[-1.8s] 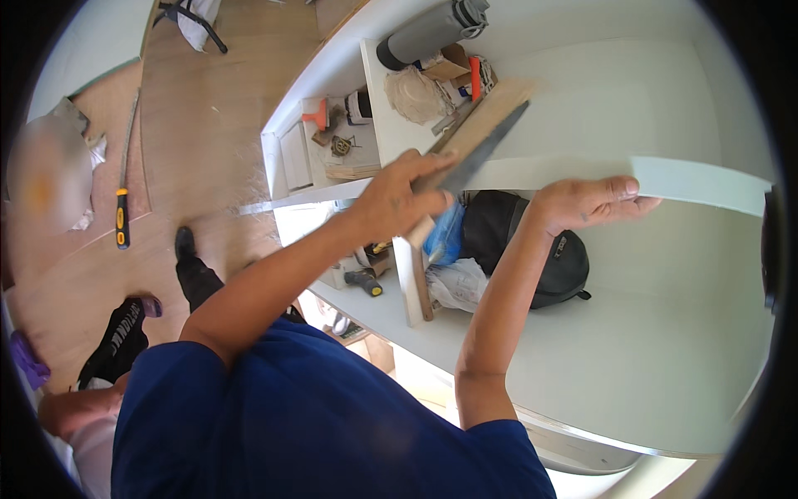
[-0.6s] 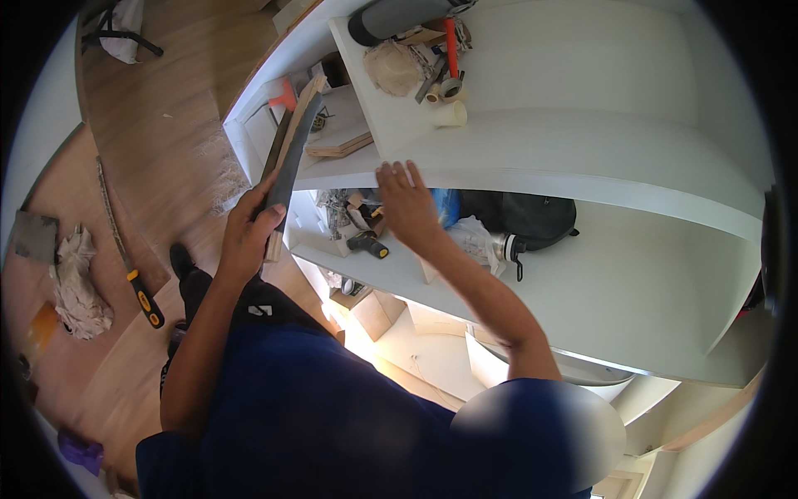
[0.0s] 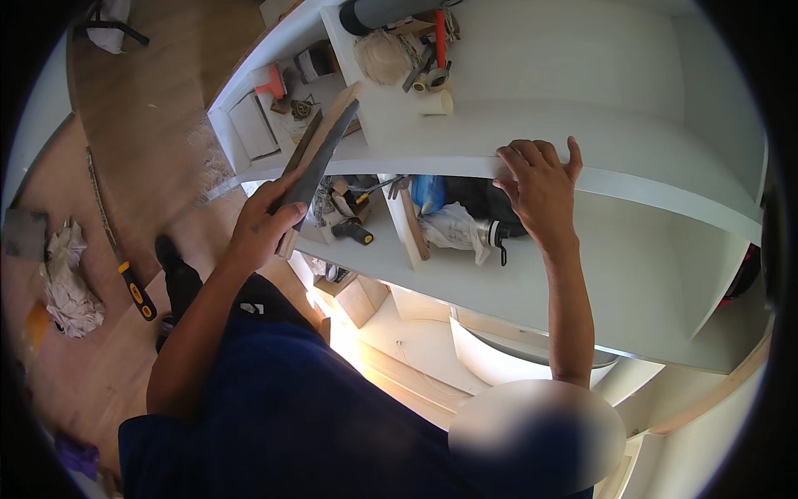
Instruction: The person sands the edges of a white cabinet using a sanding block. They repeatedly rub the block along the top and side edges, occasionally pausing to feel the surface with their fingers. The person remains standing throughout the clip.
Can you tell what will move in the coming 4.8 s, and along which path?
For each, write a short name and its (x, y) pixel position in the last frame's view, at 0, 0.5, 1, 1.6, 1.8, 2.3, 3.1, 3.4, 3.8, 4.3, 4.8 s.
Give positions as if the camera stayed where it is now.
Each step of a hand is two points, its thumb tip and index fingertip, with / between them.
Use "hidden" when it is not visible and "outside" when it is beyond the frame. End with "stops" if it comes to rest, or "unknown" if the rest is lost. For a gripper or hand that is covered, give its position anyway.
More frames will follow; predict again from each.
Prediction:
wooden sanding block wrapped in gray sandpaper: (311, 167) (303, 169) (285, 173) (231, 193) (222, 204) (206, 213) (389, 147) (443, 98) (508, 116) (458, 159) (458, 146)
left hand: (300, 207)/(301, 171) (289, 208)/(290, 175) (274, 211)/(274, 180) (233, 225)/(227, 206) (222, 235)/(217, 214) (203, 246)/(199, 224) (296, 237)/(327, 167) (328, 203)/(372, 119) (384, 153)/(470, 143) (391, 144)/(443, 161) (418, 113)/(452, 139)
right hand: (504, 178)/(505, 154) (499, 185)/(499, 151) (463, 194)/(463, 151) (334, 183)/(335, 165) (317, 186)/(319, 169) (281, 204)/(285, 187) (390, 198)/(415, 183) (424, 128)/(468, 146) (384, 150)/(444, 146) (435, 217)/(500, 228) (443, 164)/(486, 165)

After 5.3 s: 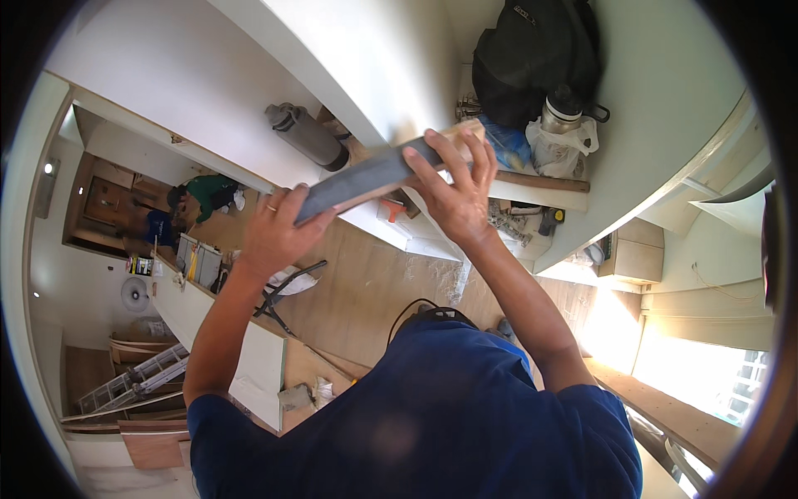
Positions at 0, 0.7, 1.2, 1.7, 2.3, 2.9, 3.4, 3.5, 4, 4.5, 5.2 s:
wooden sanding block wrapped in gray sandpaper: (374, 178) (382, 176) (374, 178) (367, 174) (369, 175) (407, 210) (423, 179) (437, 168) (450, 288) (426, 319) (400, 336)
left hand: (319, 214)/(334, 205) (330, 210)/(341, 202) (328, 214)/(335, 206) (320, 219)/(329, 208) (318, 221)/(327, 211) (357, 250)/(368, 237) (376, 222)/(385, 209) (391, 216)/(403, 198) (445, 324)/(447, 275) (436, 344)/(411, 307) (416, 347)/(389, 331)
right hand: (415, 182)/(408, 156) (424, 178)/(413, 163) (418, 179)/(408, 160) (414, 172)/(402, 150) (412, 181)/(405, 152) (438, 216)/(440, 189) (452, 182)/(449, 156) (467, 169)/(466, 140) (478, 293)/(463, 266) (445, 275)/(436, 229) (386, 153)/(426, 101)

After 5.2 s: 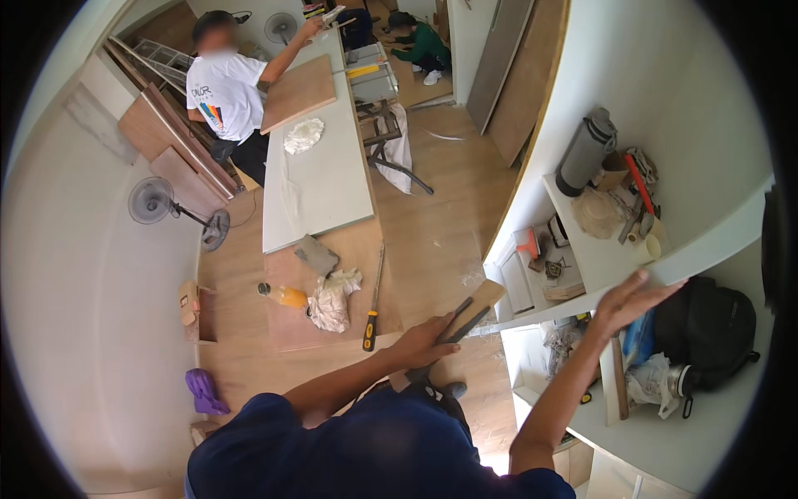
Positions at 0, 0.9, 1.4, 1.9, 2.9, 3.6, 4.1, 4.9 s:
wooden sanding block wrapped in gray sandpaper: (454, 328) (442, 328) (450, 349) (490, 315) (550, 300) (589, 283) (602, 295) (568, 298)
left hand: (455, 351)/(449, 314) (453, 326)/(459, 306) (461, 351)/(459, 332) (493, 336)/(491, 307) (550, 308)/(549, 296) (591, 286)/(601, 287) (588, 299)/(602, 304) (552, 297)/(567, 304)
right hand: (638, 268)/(676, 280) (542, 342)/(568, 334) (425, 414)/(428, 409) (568, 435)/(590, 446) (615, 428)/(635, 434) (617, 426)/(634, 436) (617, 425)/(634, 437) (623, 419)/(639, 430)

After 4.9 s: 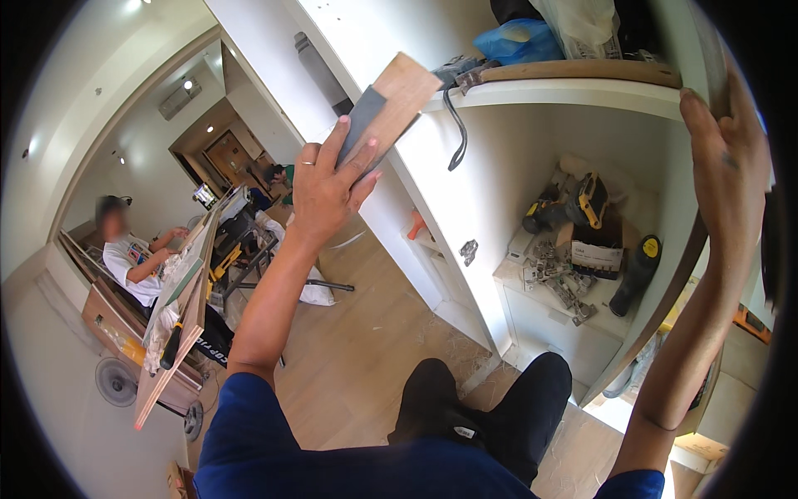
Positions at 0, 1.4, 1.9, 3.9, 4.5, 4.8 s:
wooden sanding block wrapped in gray sandpaper: (372, 131) (296, 54) (323, 53) (361, 113) (361, 94) (361, 44)
left hand: (372, 164)/(372, 132) (320, 79)/(306, 46) (348, 87)/(340, 52) (397, 132)/(382, 101) (381, 136)/(367, 102) (387, 75)/(375, 40)
right hand: (691, 98)/(716, 68) (686, 106)/(698, 46) (689, 98)/(703, 43) unknown

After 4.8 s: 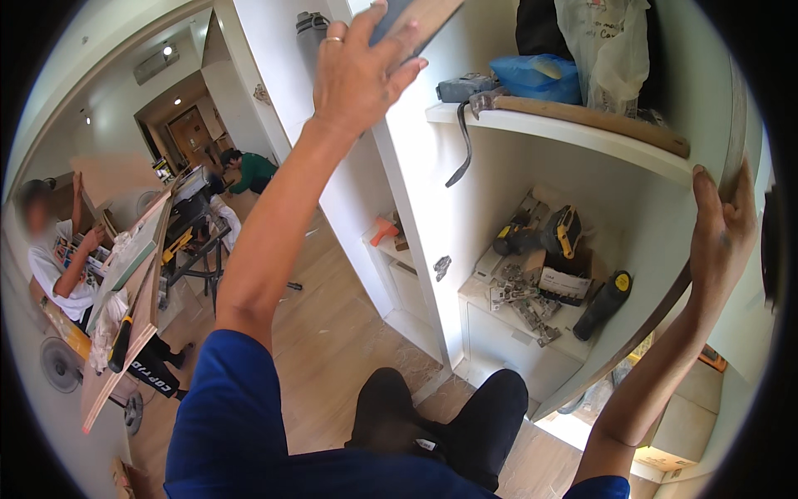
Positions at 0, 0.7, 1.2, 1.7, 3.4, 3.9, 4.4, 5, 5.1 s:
wooden sanding block wrapped in gray sandpaper: (393, 37) (367, 74) (347, 25) (377, 28) (358, 47) (271, 100) (361, 101) (372, 215) (386, 237)
left hand: (409, 75)/(410, 37) (368, 106)/(370, 66) (363, 68)/(358, 29) (386, 70)/(391, 36) (387, 55)/(382, 15) (297, 115)/(274, 80) (363, 141)/(360, 104) (361, 249)/(370, 228) (366, 269)/(381, 250)
right hand: (701, 172)/(733, 149) (702, 175)/(726, 138) (697, 176)/(722, 130) (696, 171)/(720, 130) unknown

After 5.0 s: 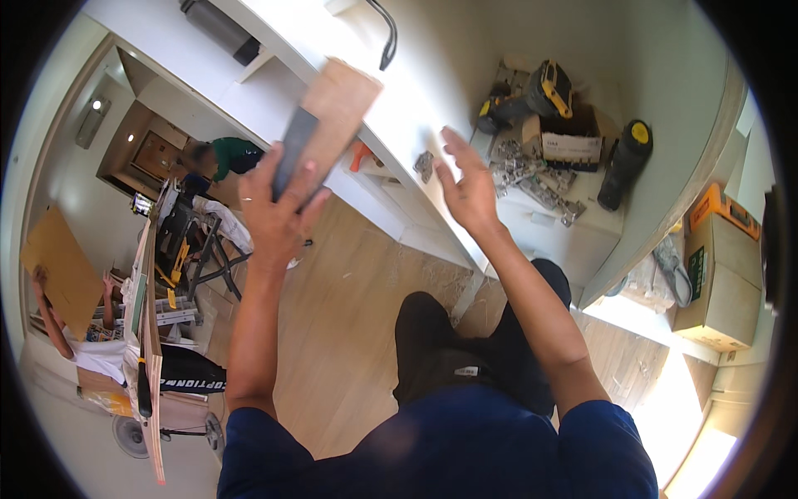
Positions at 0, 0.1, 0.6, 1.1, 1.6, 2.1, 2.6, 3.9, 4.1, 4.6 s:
wooden sanding block wrapped in gray sandpaper: (312, 143) (343, 160) (364, 139) (375, 145) (399, 135) (406, 129) (423, 134) (377, 130) (397, 107) (369, 93)
left hand: (319, 185)/(313, 158) (338, 202)/(341, 176) (372, 172)/(381, 145) (370, 201)/(347, 150) (378, 168)/(360, 159) (378, 164)/(358, 157) (395, 168)/(378, 159) (335, 151)/(319, 145) (355, 125)/(339, 118) (322, 114)/(308, 113)
right hand: (428, 164)/(435, 132) (429, 168)/(443, 126) (385, 140)/(414, 91) (411, 74)/(436, 50) (438, 59)/(460, 37) (448, 58)/(468, 38) (467, 69)/(486, 54) (428, 54)/(454, 37) (462, 33)/(492, 22) (428, 9)/outside

